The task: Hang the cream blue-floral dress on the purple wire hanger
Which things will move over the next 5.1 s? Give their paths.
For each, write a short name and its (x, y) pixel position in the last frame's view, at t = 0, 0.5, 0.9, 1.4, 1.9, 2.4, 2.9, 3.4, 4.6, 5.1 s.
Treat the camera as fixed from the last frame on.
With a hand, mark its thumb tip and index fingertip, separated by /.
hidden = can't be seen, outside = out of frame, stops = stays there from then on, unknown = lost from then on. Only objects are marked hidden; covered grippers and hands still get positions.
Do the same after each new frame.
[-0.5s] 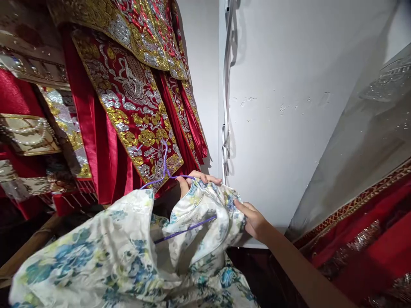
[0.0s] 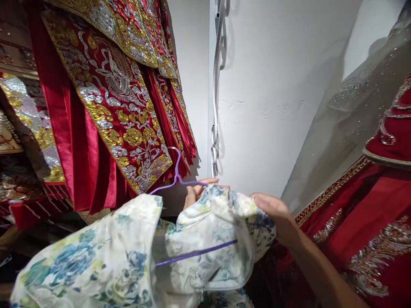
cream blue-floral dress: (148, 261) (213, 212) (216, 229) (210, 227) (209, 225) (212, 230) (215, 225) (213, 219) (226, 234) (229, 278)
purple wire hanger: (190, 175) (217, 151) (216, 165) stops
right hand: (253, 198)/(250, 209) (263, 160)/(260, 166) (273, 194)/(273, 196) (218, 236)/(224, 244) (223, 235)/(223, 242) (234, 233)/(232, 237) (223, 210)/(222, 215) (221, 158)/(220, 160) (235, 225)/(235, 233) (240, 217)/(232, 238)

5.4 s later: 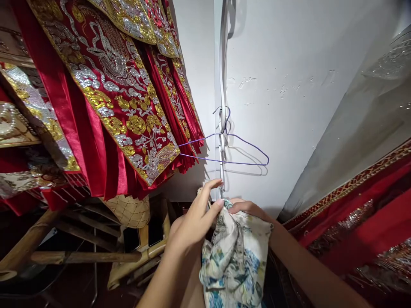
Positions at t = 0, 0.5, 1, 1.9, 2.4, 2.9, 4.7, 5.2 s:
cream blue-floral dress: (234, 257) (230, 234) (220, 226) (239, 218) (244, 211) (241, 209) (216, 206) (228, 221)
purple wire hanger: (222, 148) (222, 148) (222, 148) (238, 144) (228, 145) (230, 145) hidden (225, 151)
left hand: (224, 204)/(228, 190) (192, 227)/(185, 229) (188, 201)/(185, 211) (206, 143)/(196, 156) (191, 145)/(193, 146) (186, 163)/(185, 161) unknown

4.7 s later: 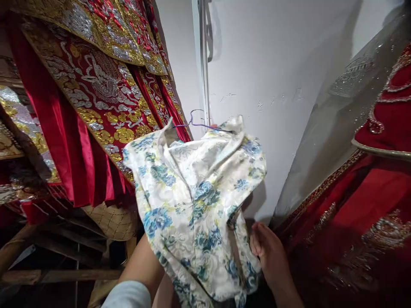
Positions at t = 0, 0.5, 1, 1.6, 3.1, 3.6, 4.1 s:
cream blue-floral dress: (199, 214) (211, 228) (200, 231) (211, 225) (220, 242) (216, 269) (213, 255)
right hand: (260, 224)/(254, 230) (230, 229)/(232, 231) (209, 222)/(216, 234) (205, 233)/(206, 242) (219, 218)/(218, 224) (232, 203)/(215, 210) (223, 199)/(221, 203)

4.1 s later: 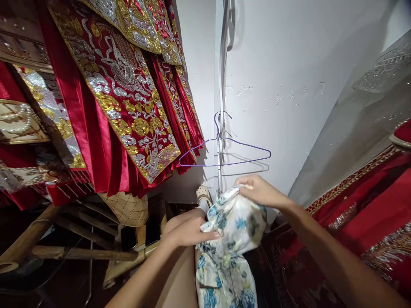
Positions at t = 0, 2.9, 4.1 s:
cream blue-floral dress: (228, 244) (229, 212) (219, 222)
purple wire hanger: (223, 151) (229, 145) (224, 151)
right hand: (239, 192)/(236, 196) (293, 156)/(287, 160) (225, 216)/(225, 230)

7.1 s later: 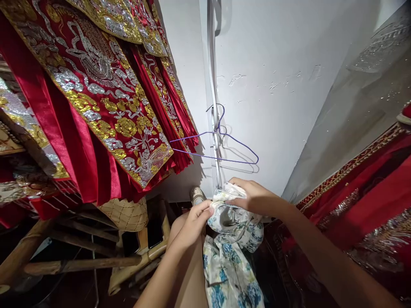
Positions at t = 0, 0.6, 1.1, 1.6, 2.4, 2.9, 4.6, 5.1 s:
cream blue-floral dress: (231, 244) (231, 235) (241, 232) (234, 218) (235, 210) (239, 208) hidden hidden
purple wire hanger: (216, 145) (216, 145) (216, 145) (216, 145) (216, 145) (228, 144) hidden hidden
right hand: (230, 201)/(229, 196) (269, 160)/(277, 165) (255, 140)/(258, 143) (246, 143)/(243, 143) (273, 141)/(257, 150) (289, 155)/(281, 150) unknown

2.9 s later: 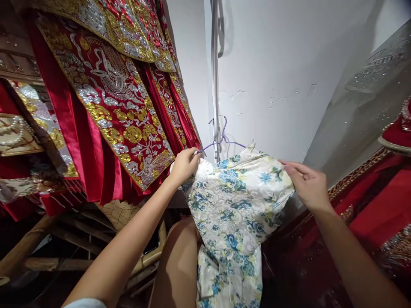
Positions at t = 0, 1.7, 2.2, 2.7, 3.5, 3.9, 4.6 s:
cream blue-floral dress: (234, 218) hidden hidden (205, 216) (205, 223) (205, 224) (212, 217)
purple wire hanger: (223, 156) hidden hidden (207, 160) stops

